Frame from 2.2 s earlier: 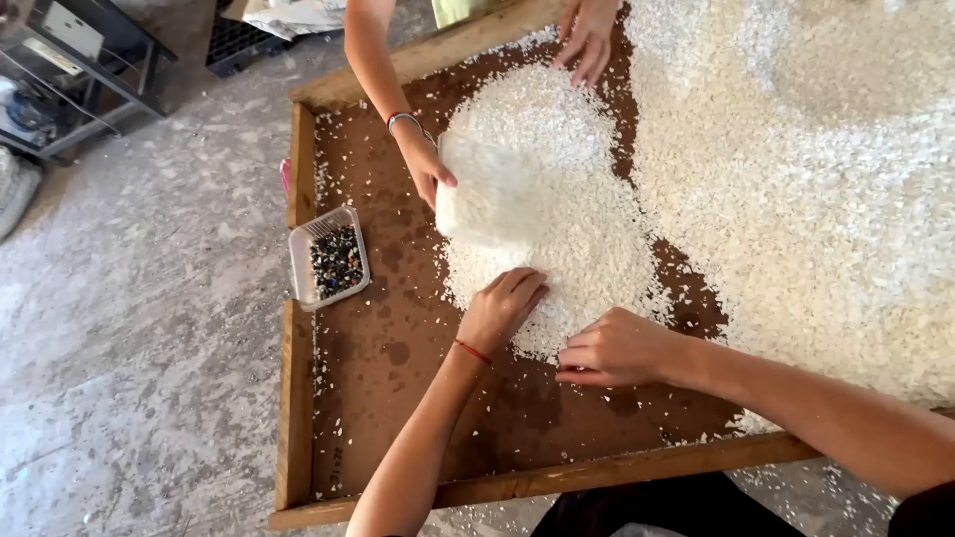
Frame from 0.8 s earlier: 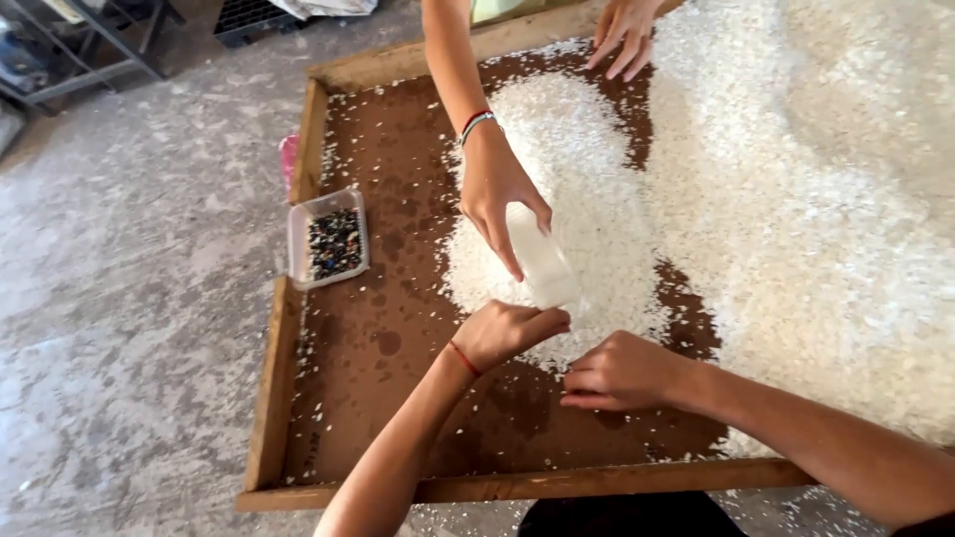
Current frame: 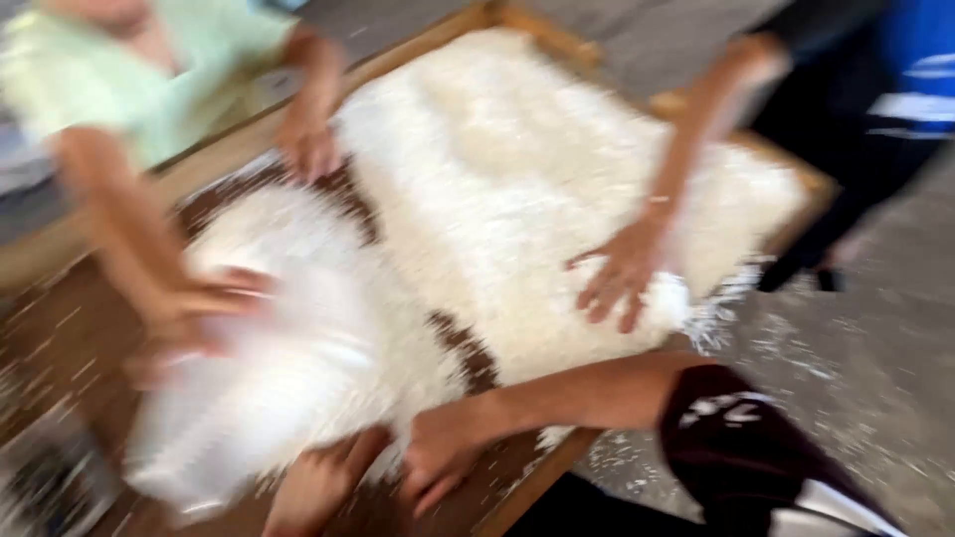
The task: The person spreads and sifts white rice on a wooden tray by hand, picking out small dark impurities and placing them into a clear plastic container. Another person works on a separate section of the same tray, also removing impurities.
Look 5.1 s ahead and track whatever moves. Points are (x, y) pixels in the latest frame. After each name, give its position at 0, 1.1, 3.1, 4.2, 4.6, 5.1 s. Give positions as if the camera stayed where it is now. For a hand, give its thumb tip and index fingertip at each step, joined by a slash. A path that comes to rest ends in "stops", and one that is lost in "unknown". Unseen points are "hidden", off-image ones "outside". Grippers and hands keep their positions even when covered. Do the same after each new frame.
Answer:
smaller pile of white rice: (306, 321) (306, 321) (306, 321) (306, 321) (293, 360) (305, 378)
left hand: (363, 473)/(381, 442) (267, 388)/(282, 383) unknown

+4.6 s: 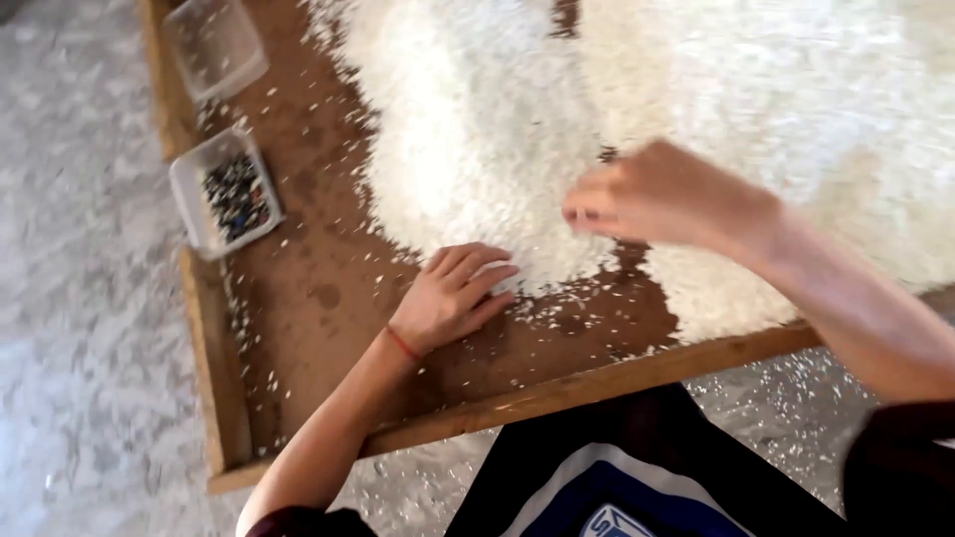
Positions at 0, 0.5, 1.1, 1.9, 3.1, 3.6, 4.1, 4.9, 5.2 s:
smaller pile of white rice: (477, 134) (482, 160) (481, 163) (484, 165) (486, 177) (485, 179) (483, 185) stops
left hand: (517, 297)/(515, 272) (513, 306)/(512, 285) (517, 311)/(515, 295) (509, 305)/(514, 283) (520, 313)/(513, 256) (522, 308)/(513, 261) (506, 302)/(502, 296) (531, 349)/(530, 319) (538, 361)/(531, 339)
right hand: (578, 235)/(600, 224) (579, 255)/(556, 252) (565, 283)/(550, 263) (555, 299)/(545, 298) (544, 249)/(539, 228) (543, 264)/(542, 250) (539, 291)/(523, 268) (586, 324)/(576, 311) (580, 304)/(571, 292)

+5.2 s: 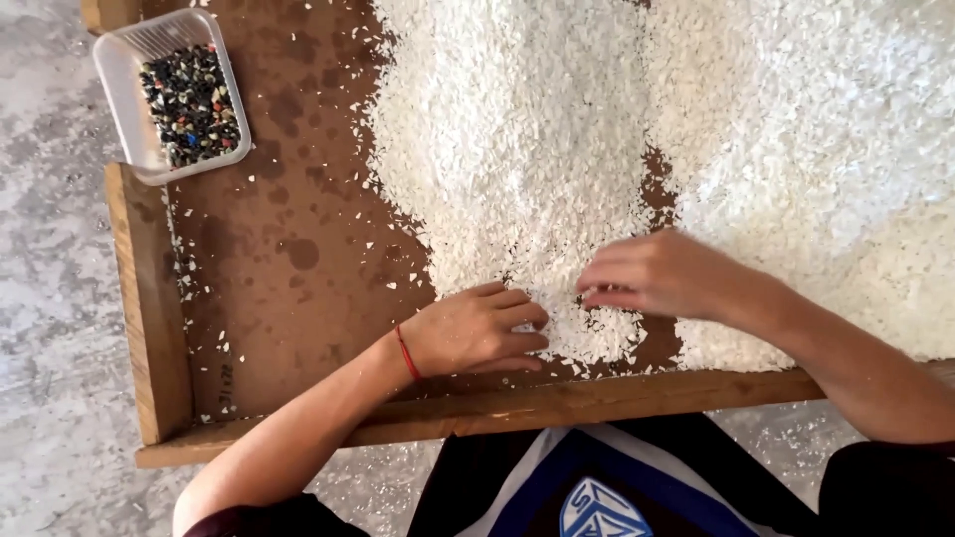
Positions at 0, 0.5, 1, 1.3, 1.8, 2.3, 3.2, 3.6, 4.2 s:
smaller pile of white rice: (515, 164) (511, 146) (506, 153) (498, 167) (520, 143) (535, 105) (551, 90) (561, 67) (561, 67)
left hand: (543, 367)/(536, 340) (501, 317)/(461, 302) (450, 291)/(447, 291) (432, 314)/(438, 294) (461, 312)/(477, 277) (439, 282)/(481, 271) (477, 279)/(488, 273) (469, 284)/(483, 278) (462, 276)/(475, 277)
right hand: (590, 309)/(579, 292) (567, 327)/(562, 315) (568, 300)/(566, 289) (514, 323)/(483, 307) (538, 334)/(512, 314) (572, 301)/(559, 302) (571, 293)/(554, 297) (574, 296)/(555, 298) (579, 292)/(562, 296)

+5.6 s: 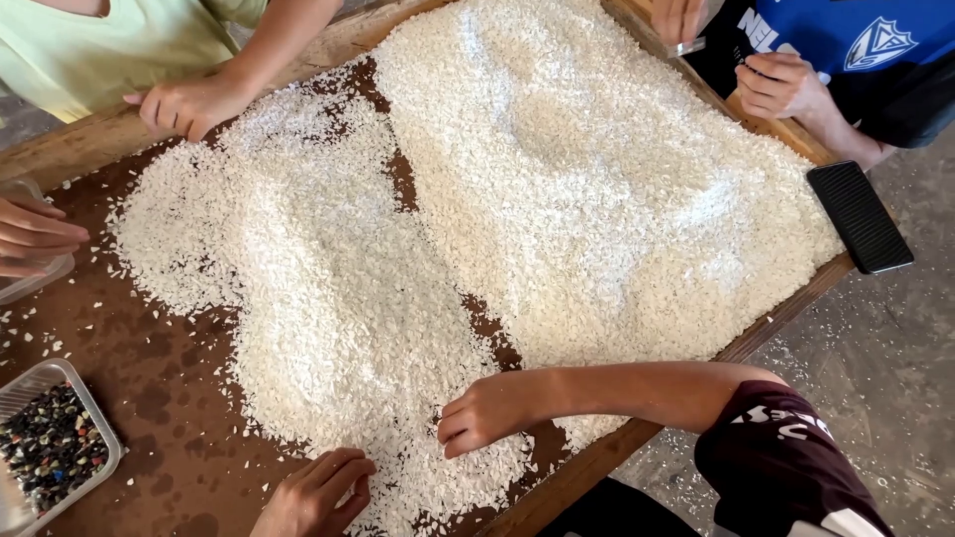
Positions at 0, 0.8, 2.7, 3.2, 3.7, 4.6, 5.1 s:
smaller pile of white rice: (351, 298) (351, 298) (351, 298) (351, 298) (351, 298) (344, 346) (354, 341)
left hand: (365, 476)/(372, 470) (362, 479)/(370, 472) (389, 506)/(389, 439) unknown
right hand: (470, 438)/(454, 450) (468, 437)/(453, 450) (460, 439)/(443, 448) (464, 437)/(440, 450) (451, 450)/(441, 459) (458, 360)/(446, 359) (472, 366)/(460, 358)

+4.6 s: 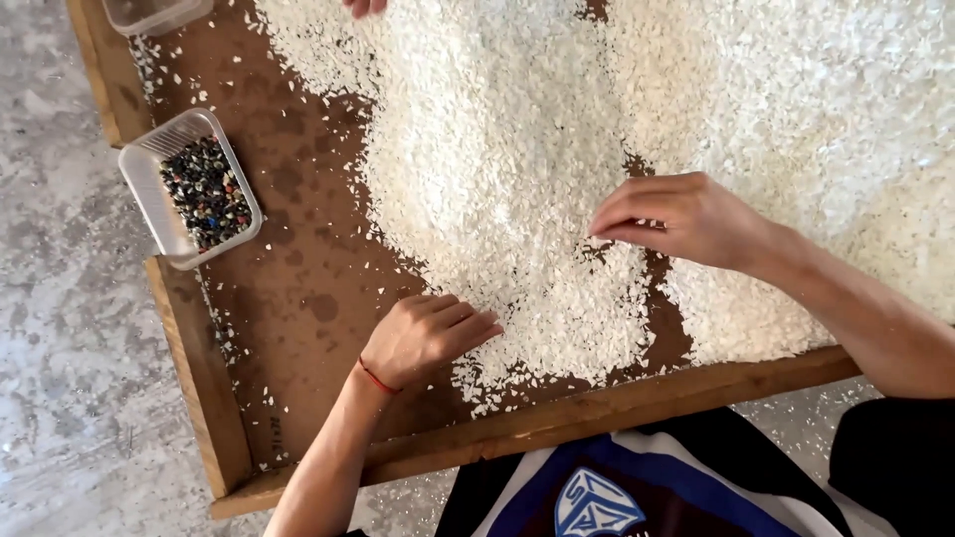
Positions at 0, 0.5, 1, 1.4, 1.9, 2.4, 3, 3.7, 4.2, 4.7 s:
smaller pile of white rice: (500, 186) (501, 182) (502, 183) (504, 184) (496, 177) (494, 154) (497, 158) (487, 164) (483, 153) (476, 173)
left hand: (495, 325)/(486, 324) (496, 322)/(489, 323) (502, 325)/(494, 325) (555, 394)/(573, 372) (519, 320)/(520, 291) (512, 311)/(512, 267) (510, 325)/(521, 316) (527, 358)/(539, 319) (488, 416)/(504, 317) (437, 430)/(433, 347)
right hand: (609, 238)/(594, 232) (616, 247)/(602, 232) (620, 272)/(600, 248) (610, 279)/(592, 260) (582, 263)/(573, 243) (571, 294)/(564, 281) (557, 304)/(536, 263) (573, 301)/(551, 279) (555, 341)/(513, 293) (520, 367)/(474, 316)

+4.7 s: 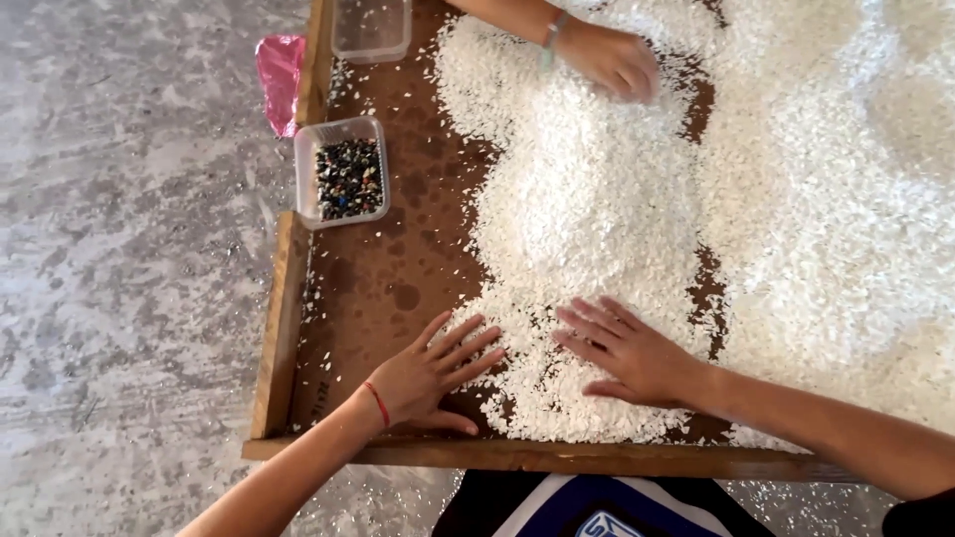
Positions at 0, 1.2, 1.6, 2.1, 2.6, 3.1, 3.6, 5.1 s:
smaller pile of white rice: (585, 216) (580, 237) (578, 234) (567, 234) (564, 231) (576, 227) (563, 228) (579, 227)
left hand: (479, 436)/(505, 350) (482, 439)/(513, 365) (484, 418)/(504, 343) (477, 384)/(483, 321) (469, 376)/(475, 309) (512, 374)/(523, 300) (511, 363)/(522, 276) (532, 386)/(557, 300)
right hand: (579, 390)/(552, 331) (533, 396)/(529, 383) (524, 392)/(528, 383) (498, 339)/(500, 322) (381, 184)/(367, 181) (555, 346)/(537, 327) (551, 387)/(525, 333) (624, 358)/(601, 294)

